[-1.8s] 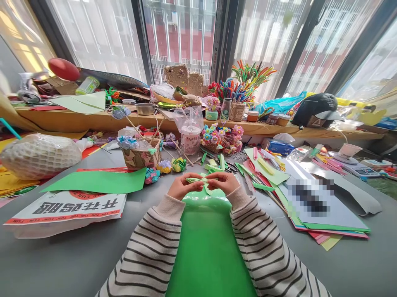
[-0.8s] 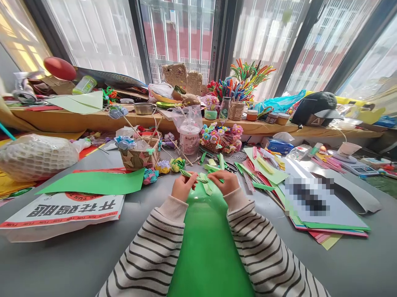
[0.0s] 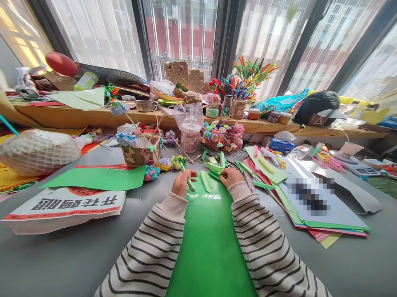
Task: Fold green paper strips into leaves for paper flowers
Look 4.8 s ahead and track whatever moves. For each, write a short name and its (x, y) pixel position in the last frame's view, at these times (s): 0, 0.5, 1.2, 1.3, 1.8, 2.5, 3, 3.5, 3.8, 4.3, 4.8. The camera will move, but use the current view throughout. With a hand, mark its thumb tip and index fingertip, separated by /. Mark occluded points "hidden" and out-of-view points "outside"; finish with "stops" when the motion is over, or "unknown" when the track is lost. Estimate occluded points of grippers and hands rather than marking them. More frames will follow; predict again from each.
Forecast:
bunch of folded green paper strips: (187, 179) (186, 175) (185, 171) (185, 170) (186, 170) (193, 174) (189, 172) (188, 172) (189, 173) (191, 173) (192, 174)
left hand: (190, 170)/(190, 177) (191, 170)/(194, 170) (194, 173)/(194, 173) (194, 173)/(195, 174) (194, 171)/(195, 174) (202, 175)/(198, 184) (196, 173)/(187, 184) (196, 173)/(187, 183) (197, 173)/(188, 183) (197, 175)/(191, 183) (199, 175)/(191, 185)
right hand: (221, 177)/(220, 176) (217, 178)/(219, 177) (220, 172)/(221, 175) (220, 174)/(221, 177) (218, 181)/(219, 180) (204, 177)/(207, 179) (222, 172)/(223, 173) (222, 172)/(224, 173) (226, 172)/(226, 174) (202, 179)/(204, 182) (205, 177)/(208, 180)

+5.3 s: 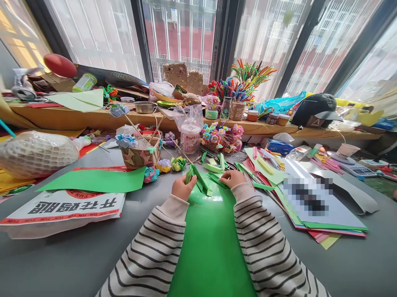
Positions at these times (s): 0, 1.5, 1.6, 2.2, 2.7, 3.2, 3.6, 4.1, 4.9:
right hand: (219, 180)/(221, 181) (203, 178)/(207, 182) (203, 179)/(207, 182) (203, 178)/(204, 180) (203, 179)/(203, 182) (201, 180)/(200, 181) (200, 181)/(196, 180) (201, 181)/(202, 181) (199, 185)/(199, 190)

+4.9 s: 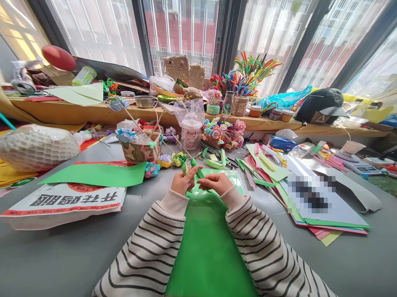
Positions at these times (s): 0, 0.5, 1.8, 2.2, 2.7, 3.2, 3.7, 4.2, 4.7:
bunch of folded green paper strips: (191, 169) (196, 175) (196, 176) (196, 175) (195, 171) (198, 169) (197, 171) (197, 172) (206, 187)
left hand: (198, 167)/(202, 168) (188, 161)/(197, 167) (193, 164)/(198, 174) (196, 165)/(199, 173) (198, 167)/(200, 173) (205, 172)/(207, 170) (203, 174)/(202, 169) (200, 171)/(200, 169) (208, 183)/(212, 185)
right hand: (199, 180)/(200, 185) (205, 174)/(204, 178) (196, 180)/(196, 179) (196, 180)/(194, 178) (197, 181)/(195, 184) (201, 179)/(197, 184) (201, 178)/(198, 181) (200, 179)/(199, 178) (211, 172)/(204, 173)

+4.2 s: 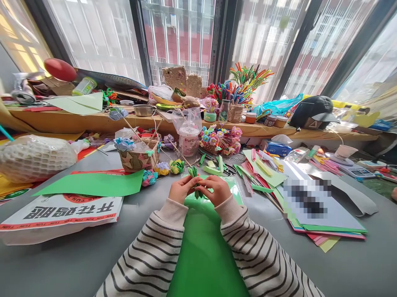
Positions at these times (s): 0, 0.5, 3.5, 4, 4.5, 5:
bunch of folded green paper strips: (195, 179) (204, 194) (187, 180) stops
left hand: (198, 179)/(198, 176) (206, 190)/(210, 192) (201, 178)/(201, 183) (194, 177)/(190, 188) (199, 180)/(190, 190) (194, 178)/(190, 189)
right hand: (198, 187)/(197, 186) (209, 179)/(202, 180) (204, 176)/(202, 174) (207, 175)/(205, 174) (203, 181)/(203, 181) (198, 186)/(195, 178)

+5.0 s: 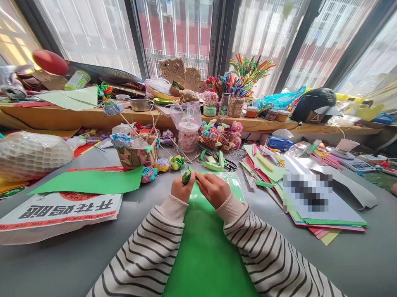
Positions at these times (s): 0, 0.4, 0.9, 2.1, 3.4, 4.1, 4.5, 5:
bunch of folded green paper strips: (187, 177) (180, 171) (175, 172) (180, 172) (188, 174) (189, 175) (189, 174) (192, 176)
left hand: (195, 174)/(190, 185) (195, 170)/(192, 171) (192, 170)/(185, 177) (194, 170)/(197, 173) (198, 174)/(198, 186) (199, 174)/(200, 188) (198, 175)/(201, 189) (202, 178)/(203, 194)
right hand: (199, 182)/(195, 174) (201, 180)/(195, 171) (200, 182)/(197, 183) (227, 159)/(228, 162) (204, 175)/(205, 176) (203, 178)/(204, 178) (205, 176)/(204, 178) (203, 177)/(203, 174)

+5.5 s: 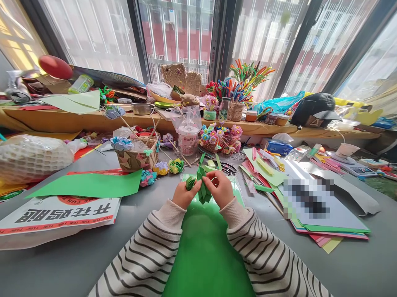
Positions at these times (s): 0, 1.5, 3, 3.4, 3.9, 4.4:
bunch of folded green paper strips: (192, 183) (193, 186) (179, 175) (179, 173) (183, 175) (176, 172)
left hand: (203, 182)/(193, 193) (202, 190)/(199, 199) (193, 176)/(196, 178) (189, 176)/(190, 177) (193, 178)/(191, 180) (188, 174)/(190, 174)
right hand: (205, 178)/(206, 178) (207, 184)/(207, 173) (201, 162)/(198, 161) (208, 155)/(206, 156) (195, 183)/(196, 184) (209, 182)/(210, 179)

